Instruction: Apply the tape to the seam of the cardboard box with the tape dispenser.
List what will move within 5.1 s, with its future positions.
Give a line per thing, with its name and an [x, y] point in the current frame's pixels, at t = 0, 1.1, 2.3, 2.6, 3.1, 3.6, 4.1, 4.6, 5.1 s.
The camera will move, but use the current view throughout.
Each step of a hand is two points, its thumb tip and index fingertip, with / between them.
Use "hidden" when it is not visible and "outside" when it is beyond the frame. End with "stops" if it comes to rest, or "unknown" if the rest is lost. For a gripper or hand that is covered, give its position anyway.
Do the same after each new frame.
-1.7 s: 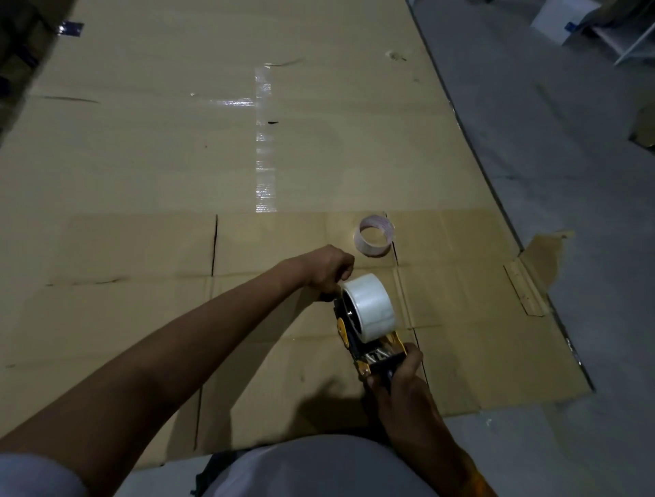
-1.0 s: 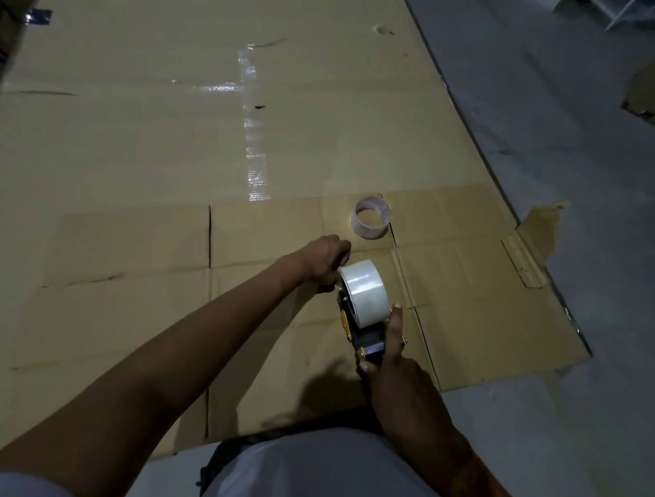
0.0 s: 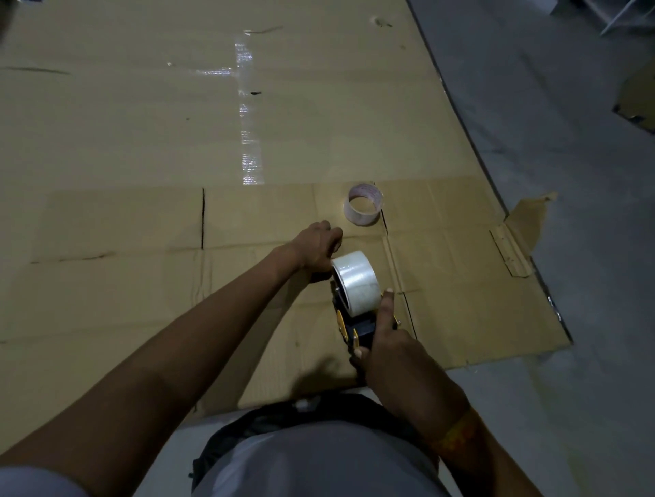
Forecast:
yellow and black tape dispenser with clear tape roll: [359, 308] [354, 313] [387, 374] [386, 386] [390, 397] [390, 404] [387, 404] [385, 407] [394, 419]
left hand: [337, 267]/[331, 250] [337, 280]/[330, 246] [362, 278]/[332, 247] [360, 279]/[332, 246] [362, 278]/[331, 247] [359, 278]/[331, 248] [359, 278]/[332, 249] [359, 278]/[332, 250] [357, 315]/[357, 297]
right hand: [355, 349]/[393, 288] [357, 346]/[392, 287] [388, 432]/[429, 359] [392, 439]/[434, 370] [390, 447]/[436, 381] [383, 450]/[435, 393] [381, 449]/[436, 392] [382, 454]/[433, 402] [385, 470]/[445, 416]

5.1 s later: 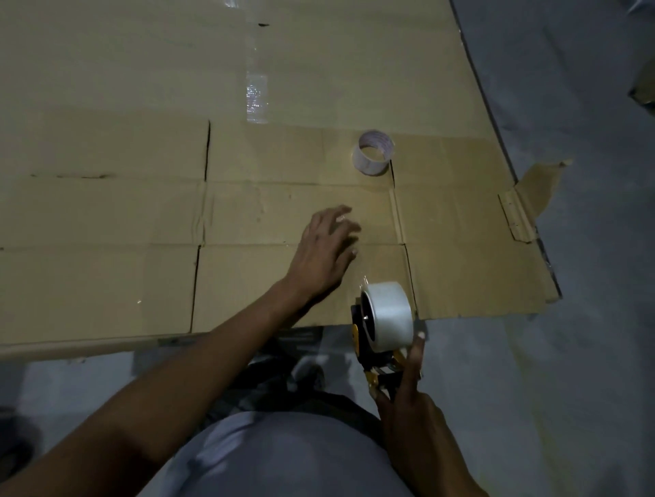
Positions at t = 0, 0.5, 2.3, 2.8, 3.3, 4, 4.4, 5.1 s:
left hand: [355, 249]/[356, 233] [339, 303]/[338, 327] [359, 321]/[364, 329] [368, 320]/[359, 326] [372, 329]/[367, 334] [363, 326]/[370, 337] [364, 322]/[373, 335] [363, 329]/[370, 340]
right hand: [373, 384]/[434, 337] [368, 406]/[428, 335] [390, 407]/[422, 346] [381, 396]/[428, 336] [389, 397]/[435, 347] [387, 394]/[439, 346] [387, 390]/[442, 345] [384, 395]/[435, 347]

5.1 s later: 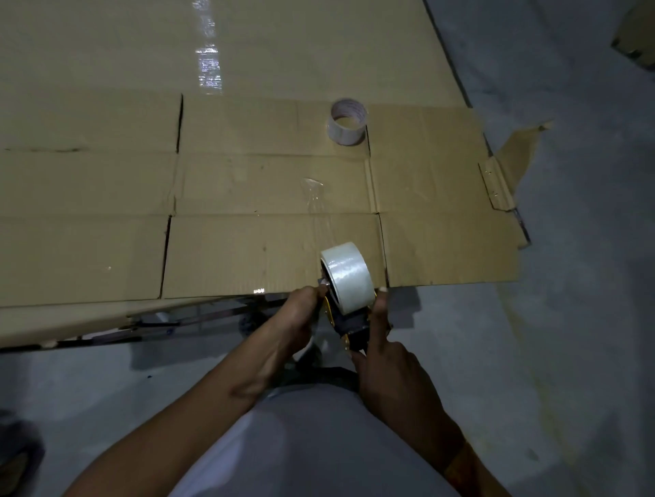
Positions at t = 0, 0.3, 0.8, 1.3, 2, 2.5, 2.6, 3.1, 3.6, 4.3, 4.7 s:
yellow and black tape dispenser with clear tape roll: [350, 301] [351, 301] [351, 302] [355, 301] [354, 302] [353, 302] [352, 302] [348, 295] [356, 313] [419, 331] [413, 284]
left hand: [330, 290]/[340, 301] [328, 291]/[335, 297] [331, 297]/[339, 296] [339, 284]/[340, 295] [336, 291]/[331, 286] [339, 293]/[332, 289] [337, 296]/[331, 289] [336, 297]/[331, 293] [335, 291]/[337, 283] [341, 294]/[340, 292] [335, 297]/[336, 299]
right hand: [347, 346]/[390, 293] [353, 346]/[393, 293] [355, 348]/[392, 297] [352, 348]/[397, 297] [355, 349]/[394, 292] [349, 348]/[391, 288] [350, 346]/[392, 285] [346, 343]/[384, 278] [352, 359]/[389, 311] [414, 381]/[461, 325] [408, 336]/[454, 275]

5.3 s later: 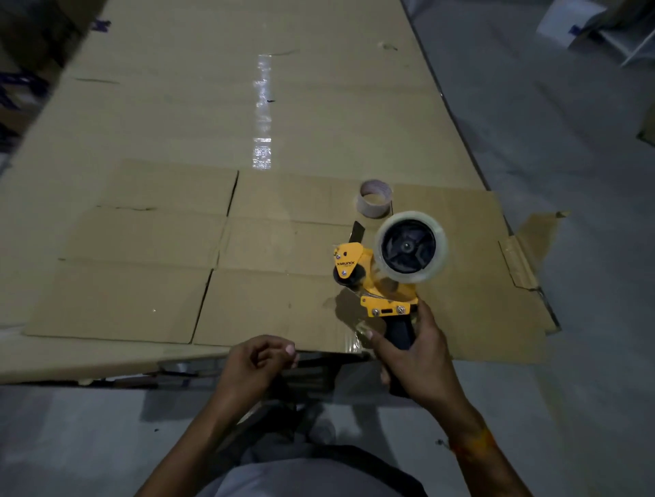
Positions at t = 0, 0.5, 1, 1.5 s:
yellow and black tape dispenser with clear tape roll: [391, 282] [289, 223] [277, 220] [277, 220]
left hand: [288, 352]/[292, 355] [263, 294]/[258, 270] [251, 273]/[243, 243] [251, 272]/[246, 244]
right hand: [372, 331]/[398, 291] [277, 253]/[294, 242] [265, 234]/[285, 232] [403, 372]/[380, 309]

